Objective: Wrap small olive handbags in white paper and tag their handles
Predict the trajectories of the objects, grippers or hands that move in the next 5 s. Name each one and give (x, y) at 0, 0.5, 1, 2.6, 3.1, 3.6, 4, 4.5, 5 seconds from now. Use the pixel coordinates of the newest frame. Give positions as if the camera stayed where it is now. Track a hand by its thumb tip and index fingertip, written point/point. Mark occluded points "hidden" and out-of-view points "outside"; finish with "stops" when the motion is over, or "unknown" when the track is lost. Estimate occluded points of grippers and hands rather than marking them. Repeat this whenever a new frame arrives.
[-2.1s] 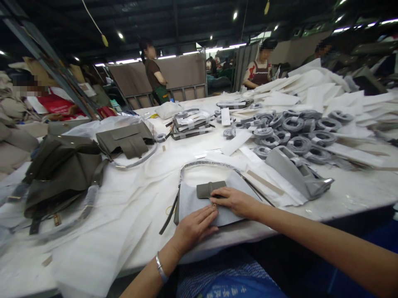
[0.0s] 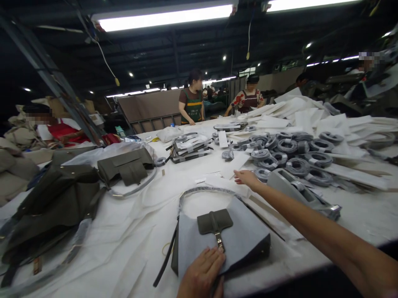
olive handbag with paper cover: (218, 233) (218, 233) (218, 233) (218, 233) (218, 233) (211, 226) (215, 227) stops
flat white foam pad: (236, 164) (236, 164) (231, 164) hidden hidden (241, 235) (236, 237) (228, 240) (221, 243)
white foam tube: hidden hidden hidden hidden outside outside (254, 289) (243, 265) hidden
right hand: (230, 171)/(231, 173) (233, 165)/(233, 166) (228, 161)/(230, 161) (365, 283)/(349, 267) outside unknown

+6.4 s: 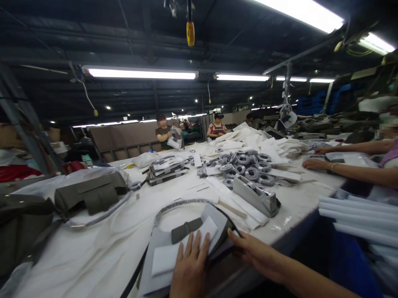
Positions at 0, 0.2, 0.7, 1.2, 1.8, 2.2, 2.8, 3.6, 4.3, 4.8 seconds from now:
olive handbag with paper cover: (187, 243) (186, 248) (186, 244) (185, 243) (181, 247) (178, 245) (178, 236) (173, 237) (186, 242) (192, 244)
flat white foam pad: (185, 248) (183, 250) (177, 245) (174, 246) (169, 248) (166, 248) (166, 246) (160, 245) (179, 241) (193, 251)
white foam tube: hidden hidden (206, 240) (200, 236) (199, 236) (197, 234) (197, 230) (189, 225) (204, 242) hidden
thin white paper strip: hidden hidden hidden (228, 206) (230, 210) (238, 265) (226, 201) (216, 247) (230, 296) (212, 215)
left hand: (194, 258)/(208, 235) (194, 259)/(207, 235) (187, 258)/(198, 229) (186, 252)/(192, 222) (186, 253)/(191, 222) (185, 250)/(187, 220) (183, 250)/(186, 219) (179, 244)/(175, 215) (188, 254)/(202, 227) (212, 260)/(217, 245)
right hand: (228, 229)/(219, 233) (225, 227)/(219, 228) (234, 221)/(228, 226) (240, 224)/(239, 227) (238, 229)/(237, 232) outside (228, 182)/(230, 186) (225, 268)/(222, 277) (220, 258)/(213, 258) (206, 209)/(203, 209)

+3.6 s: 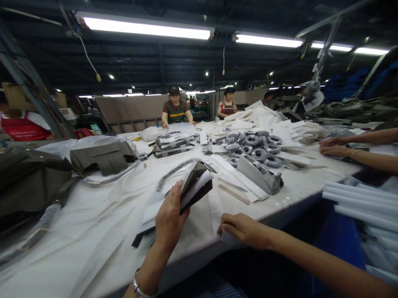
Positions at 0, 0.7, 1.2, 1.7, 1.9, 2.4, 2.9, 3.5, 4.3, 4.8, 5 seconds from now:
olive handbag with paper cover: (178, 197) (189, 203) (196, 207) (189, 212) stops
flat white foam pad: (165, 204) (183, 204) (195, 212) (188, 218) (189, 219) (188, 219) (188, 218) (186, 218) (186, 221) (187, 220) (187, 217)
white foam tube: (193, 191) (206, 207) hidden hidden hidden hidden hidden hidden hidden hidden hidden
thin white paper strip: (216, 211) (224, 248) (215, 186) (211, 192) (209, 193) (206, 180) (205, 179) (218, 217) (221, 217) (219, 215) (218, 208)
left hand: (183, 206)/(181, 181) (190, 214)/(205, 194) (212, 221)/(218, 210) (208, 229)/(212, 216) (208, 228)/(212, 215) (208, 228)/(212, 215) (207, 228)/(212, 214) (199, 231)/(210, 212) (211, 234)/(222, 220) (211, 234)/(221, 219) (207, 232)/(220, 218)
right hand: (223, 228)/(220, 234) (219, 221)/(212, 220) (210, 180)/(207, 180) unknown

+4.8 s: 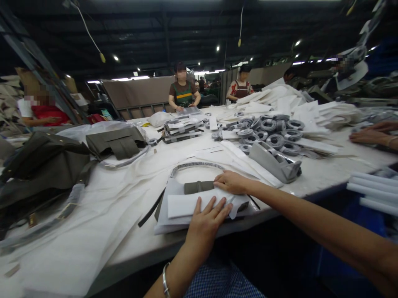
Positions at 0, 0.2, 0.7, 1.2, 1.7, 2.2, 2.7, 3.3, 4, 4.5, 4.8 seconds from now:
olive handbag with paper cover: (200, 199) (200, 198) (202, 200) (202, 200) (202, 199) (201, 198) (201, 199) (203, 199) (204, 199) (207, 194) (207, 193)
flat white foam pad: (198, 204) (198, 202) (199, 202) (198, 202) (199, 203) (198, 201) (199, 202) (200, 201) (201, 202) (203, 199) (203, 197)
thin white paper strip: (230, 201) (230, 194) (229, 197) (230, 198) (230, 203) (230, 203) (229, 204) (228, 199) (227, 197) (227, 194) (228, 192)
left hand: (222, 218)/(232, 205) (217, 216)/(231, 204) (212, 220)/(232, 204) (211, 221)/(231, 203) (214, 219)/(232, 204) (215, 218)/(230, 203) (229, 221)/(230, 199) (230, 216)/(232, 206) (226, 217)/(231, 206) (225, 214)/(231, 205) (224, 212)/(231, 204)
right hand: (214, 184)/(216, 187) (238, 190)/(232, 189) (247, 228)/(236, 223) (246, 229)/(237, 229) (252, 245)/(245, 245) (241, 212)/(233, 212) (241, 219)/(232, 217) (254, 242)/(241, 234) (244, 233)/(233, 230) (246, 235)/(235, 237) (250, 240)/(238, 243)

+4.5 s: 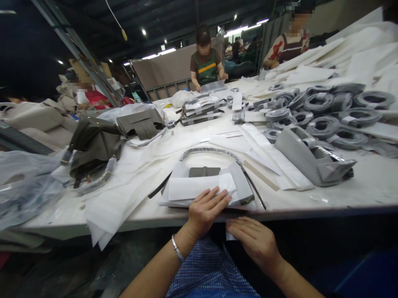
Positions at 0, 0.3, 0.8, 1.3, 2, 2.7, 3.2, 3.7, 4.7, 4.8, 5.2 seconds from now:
olive handbag with paper cover: (206, 183) (206, 182) (202, 184) (198, 183) stops
right hand: (239, 231)/(226, 229) (242, 237)/(227, 236) (234, 212)/(220, 210) (226, 191)/(226, 194) (225, 193)/(224, 191) (241, 177)/(239, 174) (313, 141)/(315, 149) unknown

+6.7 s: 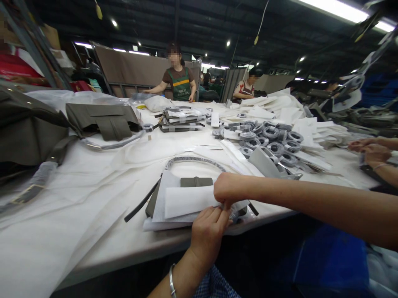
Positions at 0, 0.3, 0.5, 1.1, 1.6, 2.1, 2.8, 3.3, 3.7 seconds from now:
olive handbag with paper cover: (195, 198) (195, 198) (196, 198) (197, 197) (199, 197) (200, 194) (204, 199) (191, 185) (188, 185)
flat white foam pad: (193, 201) (193, 202) (194, 201) (195, 200) (198, 199) (199, 195) (199, 198) (190, 186) (188, 186)
thin white paper strip: (228, 207) (227, 206) (227, 203) (228, 198) (225, 198) (225, 198) (228, 201) (216, 176) (214, 175)
left hand: (231, 219)/(231, 213) (232, 219)/(230, 213) (232, 219)/(228, 218) (235, 219)/(231, 216) (234, 220)/(230, 218) (206, 227)/(216, 215) (177, 229)/(191, 208) (179, 216)/(187, 196) (179, 212)/(187, 194)
right hand: (228, 207)/(226, 202) (226, 207)/(224, 199) (223, 204)/(222, 192) (227, 211)/(209, 177) (212, 177)/(211, 178) (229, 225)/(220, 203) (214, 244)/(208, 233) (209, 236)/(213, 219) (203, 221)/(204, 208)

